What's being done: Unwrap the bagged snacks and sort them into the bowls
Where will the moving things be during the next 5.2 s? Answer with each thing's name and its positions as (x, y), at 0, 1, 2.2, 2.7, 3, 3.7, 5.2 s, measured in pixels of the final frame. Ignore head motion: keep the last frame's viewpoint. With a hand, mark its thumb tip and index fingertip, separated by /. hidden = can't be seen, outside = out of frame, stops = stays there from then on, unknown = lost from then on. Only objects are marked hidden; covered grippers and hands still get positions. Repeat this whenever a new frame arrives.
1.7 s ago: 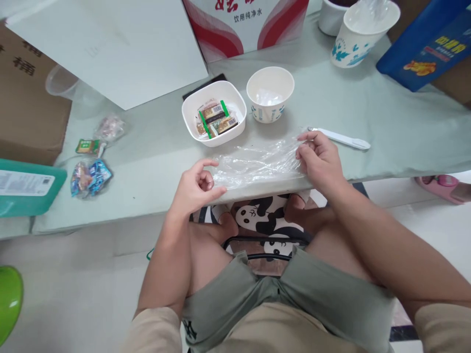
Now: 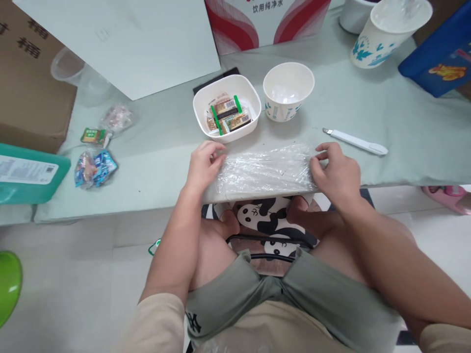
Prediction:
clear plastic wrap: (265, 169) (268, 166) (298, 193) (292, 169) (295, 158) (290, 159) (269, 161)
left hand: (223, 156)/(226, 152) (239, 187)/(244, 191) (237, 179)/(242, 153) (280, 179)/(276, 177) (280, 174)/(276, 181) (266, 167)/(267, 153) (258, 163)/(258, 154)
right hand: (313, 161)/(314, 151) (275, 194)/(270, 169) (299, 185)/(308, 183) (302, 176)/(300, 182) (313, 165)/(314, 154) (296, 177)/(289, 160) (278, 171)/(272, 162)

